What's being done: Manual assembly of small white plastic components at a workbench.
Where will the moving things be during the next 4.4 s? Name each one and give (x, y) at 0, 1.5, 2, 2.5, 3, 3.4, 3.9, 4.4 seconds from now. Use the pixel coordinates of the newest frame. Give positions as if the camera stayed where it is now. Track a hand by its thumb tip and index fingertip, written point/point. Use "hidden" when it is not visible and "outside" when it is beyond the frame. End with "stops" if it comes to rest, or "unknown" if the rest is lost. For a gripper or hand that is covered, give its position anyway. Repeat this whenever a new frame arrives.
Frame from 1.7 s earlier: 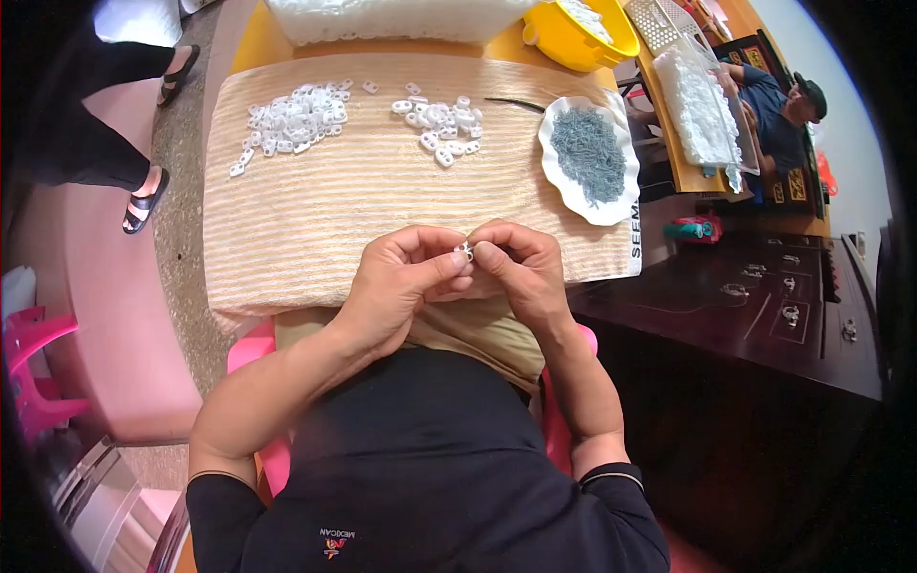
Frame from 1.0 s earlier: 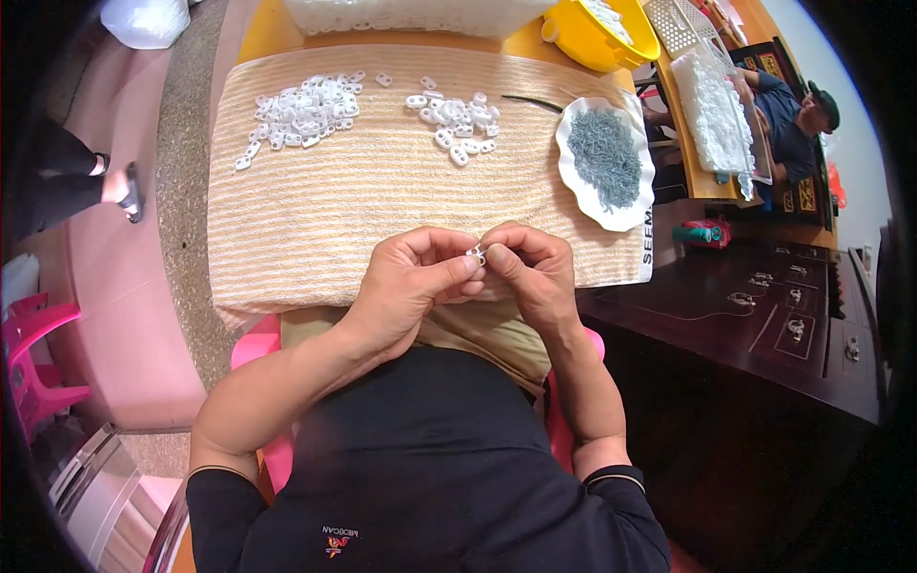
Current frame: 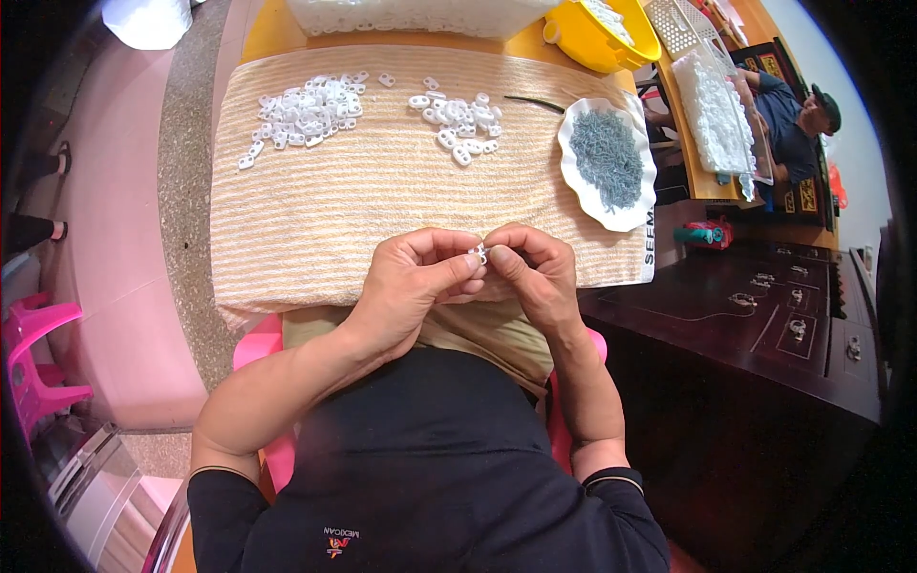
small white plastic cord-lock insert: (480, 252) (476, 258) (472, 258) (478, 253) (477, 255) (476, 256) (477, 249) (458, 230)
right hand: (494, 250)/(484, 245) (490, 257)/(485, 257) (483, 257)/(476, 257) (495, 254)/(481, 248) (491, 257)/(482, 255) (486, 255)/(477, 258) (505, 248)/(489, 242) (485, 174)/(487, 164)

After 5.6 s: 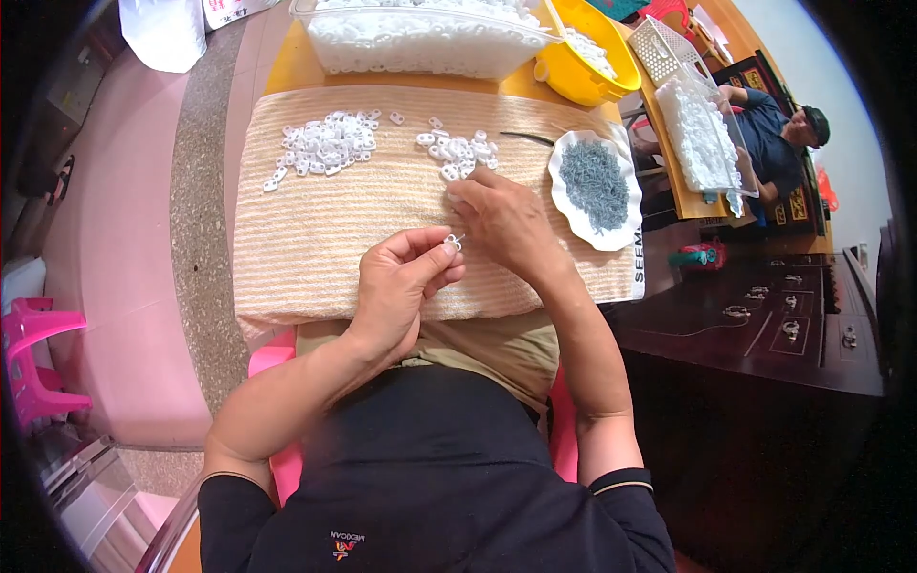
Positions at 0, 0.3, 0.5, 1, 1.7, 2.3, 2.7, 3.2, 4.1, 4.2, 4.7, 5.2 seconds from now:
right hand: (464, 204)/(458, 193) (468, 206)/(461, 198) (477, 211)/(468, 193) (477, 246)/(466, 223) (479, 246)/(465, 225) (480, 249)/(466, 227) (480, 248)/(466, 227) (481, 250)/(465, 228) (474, 254)/(458, 233) unknown

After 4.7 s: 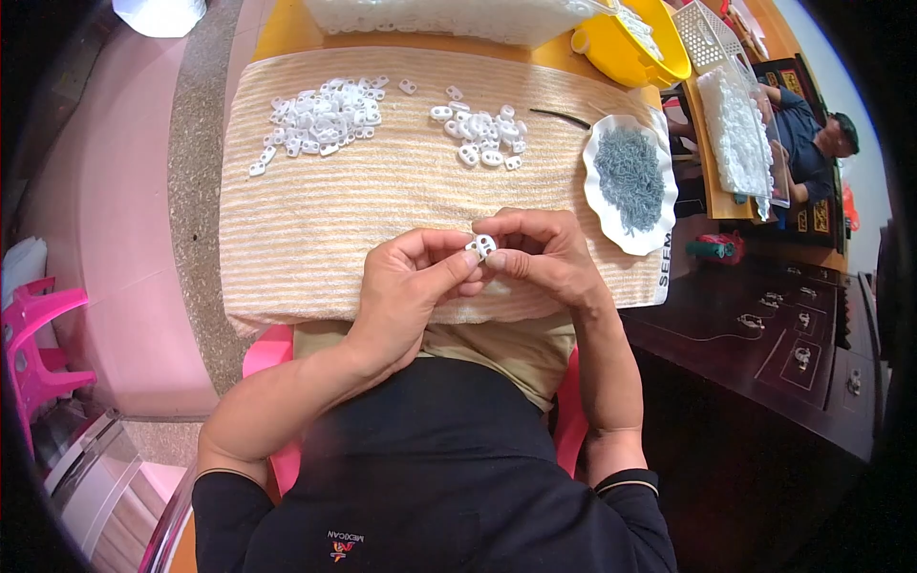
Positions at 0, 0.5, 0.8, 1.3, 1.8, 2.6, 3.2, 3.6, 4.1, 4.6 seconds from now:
small white plastic cord-lock insert: (473, 248) (473, 253) (478, 257) (487, 261) (491, 277) hidden hidden hidden hidden hidden
white oval two-hole plastic shell: (486, 245) (485, 252) (490, 255) (497, 258) (497, 275) hidden hidden hidden hidden hidden
left hand: (471, 255)/(475, 242) (470, 259)/(471, 249) (473, 260)/(475, 252) (483, 264)/(480, 254) (488, 279)/(474, 275) (482, 258)/(481, 256) (479, 250)/(487, 254) (481, 249)/(487, 253) (471, 235)/(476, 235) (476, 239)/(481, 241)
right hand: (495, 257)/(476, 229) (491, 263)/(475, 235) (494, 270)/(479, 239) (504, 273)/(487, 242) (506, 295)/(488, 260) (663, 66)/(659, 63) (523, 140)/(523, 125) (521, 169)/(522, 169) (487, 227)/(483, 217) (490, 243)/(487, 232)

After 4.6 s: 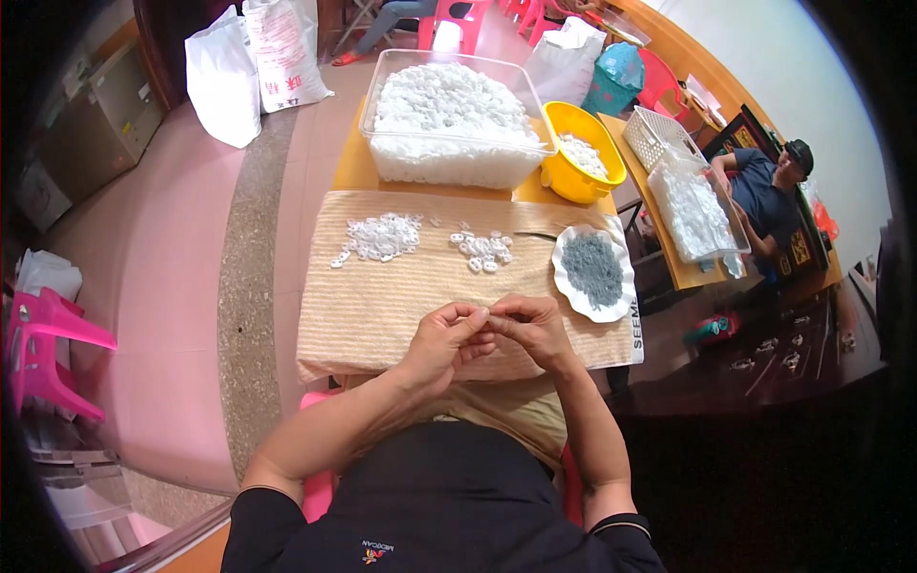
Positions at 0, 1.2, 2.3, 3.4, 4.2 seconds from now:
left hand: (480, 312)/(484, 316) (479, 321)/(479, 314) (484, 330)/(485, 323) stops
right hand: (492, 322)/(489, 315) (552, 322)/(557, 311) (593, 324)/(597, 313) (608, 306)/(609, 301) (606, 300)/(609, 298)

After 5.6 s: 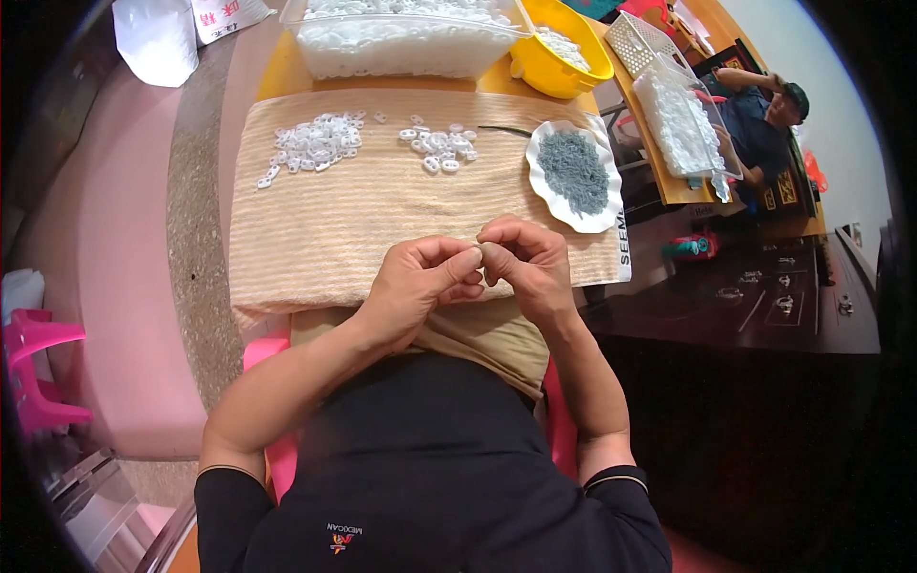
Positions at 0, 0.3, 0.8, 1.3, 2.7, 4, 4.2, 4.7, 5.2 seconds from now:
left hand: (471, 251)/(481, 256) (464, 251)/(475, 257) (467, 255)/(475, 263) (468, 256)/(474, 269) (459, 260)/(457, 266) stops
right hand: (483, 251)/(479, 244) (483, 252)/(476, 248) (481, 255)/(480, 257) (482, 262)/(478, 258) (471, 263)/(474, 262) (475, 264)/(465, 270) (476, 267)/(467, 271) (480, 268)/(471, 276) (466, 269)/(460, 270)

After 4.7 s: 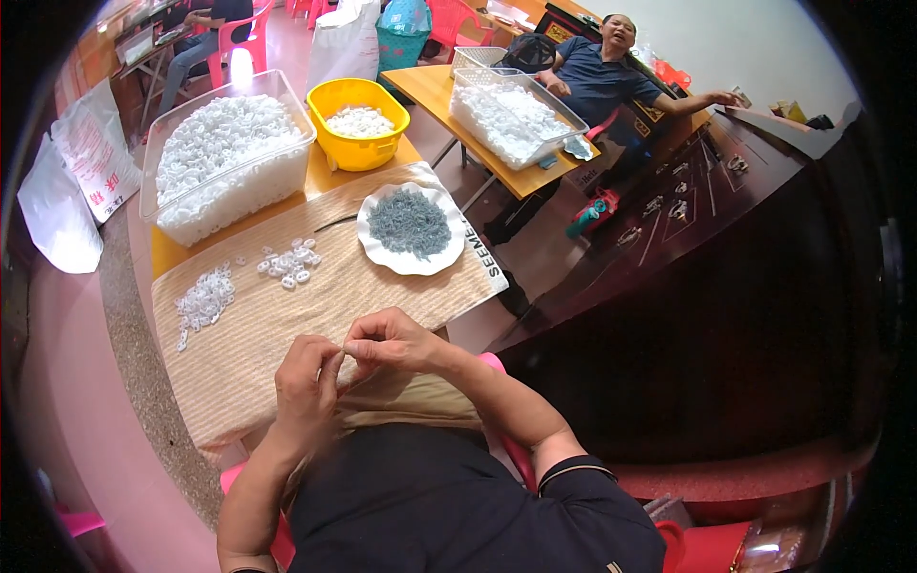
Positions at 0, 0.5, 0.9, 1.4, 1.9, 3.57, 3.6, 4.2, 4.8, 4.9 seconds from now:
right hand: (350, 348)/(350, 356) (344, 352)/(342, 355) (346, 354)/(347, 350) (415, 260)/(420, 255) (350, 352)/(337, 341) (343, 339)/(341, 342) (343, 339)/(341, 343) (339, 345)/(339, 349) (348, 338)/(339, 336) (350, 330)/(341, 323)

